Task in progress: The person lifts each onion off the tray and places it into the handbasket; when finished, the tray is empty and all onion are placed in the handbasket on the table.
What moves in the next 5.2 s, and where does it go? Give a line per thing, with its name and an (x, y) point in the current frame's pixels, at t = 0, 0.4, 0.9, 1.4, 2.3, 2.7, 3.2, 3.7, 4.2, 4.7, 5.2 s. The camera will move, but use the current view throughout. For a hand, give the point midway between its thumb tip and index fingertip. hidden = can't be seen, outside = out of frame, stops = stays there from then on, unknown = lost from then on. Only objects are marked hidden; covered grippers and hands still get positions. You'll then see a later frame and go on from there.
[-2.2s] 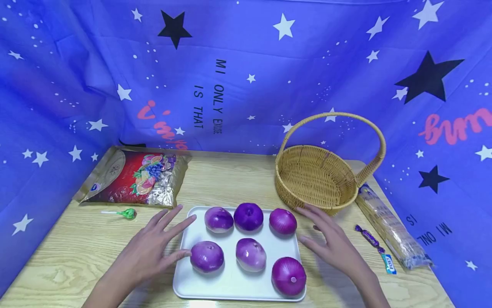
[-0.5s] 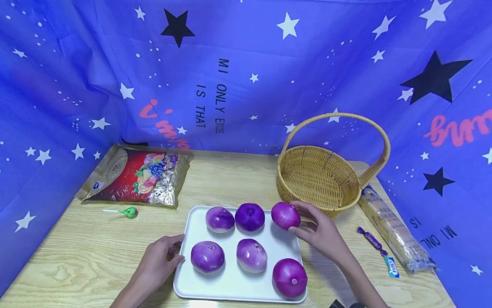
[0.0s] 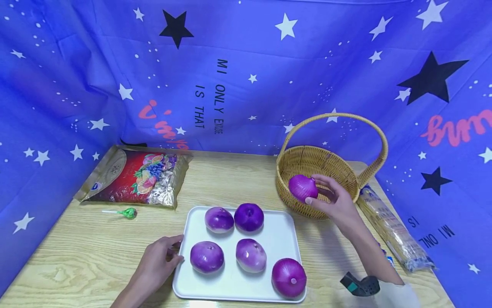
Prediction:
small magenta onion: (303, 187) (311, 167) (316, 159) (311, 164) stops
right hand: (316, 187) (323, 165) (324, 157) (317, 159) (319, 157) (321, 156) (323, 153) (295, 172) (264, 201) (257, 211) (259, 206)

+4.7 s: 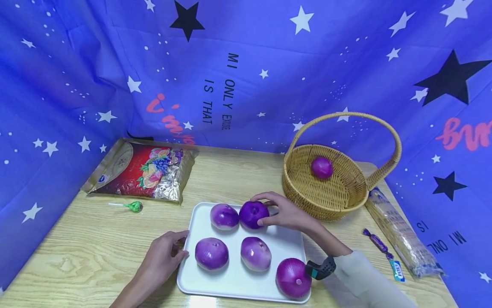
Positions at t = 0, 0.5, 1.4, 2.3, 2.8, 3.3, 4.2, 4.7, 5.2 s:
dark purple onion: (254, 215) (254, 210) (302, 172) (332, 181) (334, 183) (335, 183) stops
right hand: (263, 210) (265, 205) (315, 170) (341, 176) (342, 176) (343, 175) (314, 170) (278, 213) (262, 241)

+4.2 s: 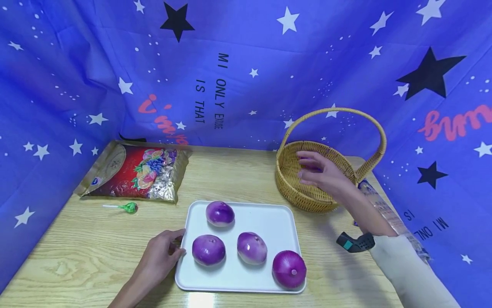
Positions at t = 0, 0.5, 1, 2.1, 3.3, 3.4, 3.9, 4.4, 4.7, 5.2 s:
pale purple onion: (251, 248) (251, 248) (251, 249) (262, 225) (316, 186) (316, 187) (317, 190) stops
right hand: (305, 164) (272, 207) (257, 236) (269, 216) (322, 181) (322, 182) (322, 185) (325, 183) (326, 180) (308, 202)

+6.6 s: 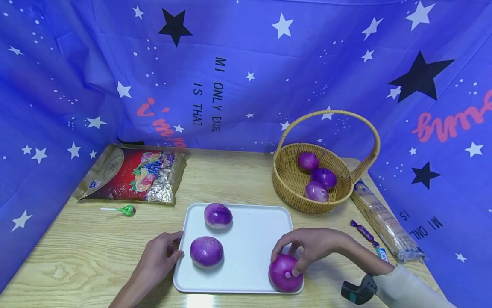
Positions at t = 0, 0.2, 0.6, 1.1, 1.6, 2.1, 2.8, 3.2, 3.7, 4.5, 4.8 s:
large magenta onion: (285, 273) (286, 271) (285, 266) (286, 221) (292, 173) (293, 163) (288, 165) stops
right hand: (292, 262) (294, 258) (296, 251) (299, 210) (308, 167) (305, 158) (301, 161) (302, 161) (290, 159) (238, 200) (230, 208)

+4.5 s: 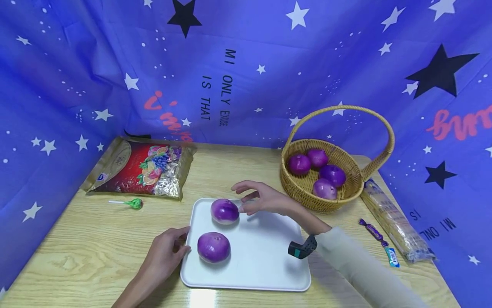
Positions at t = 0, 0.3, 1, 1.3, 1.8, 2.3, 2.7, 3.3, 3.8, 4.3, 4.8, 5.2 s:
purple and white onion: (224, 211) (225, 211) (232, 203) (258, 184) (292, 172) (302, 170) (301, 176) (300, 179) (305, 180) stops
right hand: (246, 197) (237, 205) (242, 199) (268, 183) (301, 172) (310, 168) (309, 173) (307, 177) (306, 168) (277, 186) (238, 227) (225, 241)

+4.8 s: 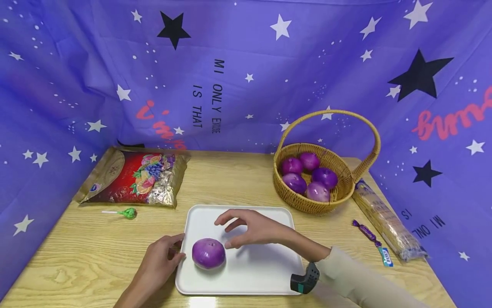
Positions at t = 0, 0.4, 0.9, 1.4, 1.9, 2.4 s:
oval purple onion: (208, 254) (206, 255) (205, 255) (212, 241) (247, 205) (295, 172)
right hand: (231, 231) (218, 245) (214, 251) (223, 238) (259, 202) (304, 170)

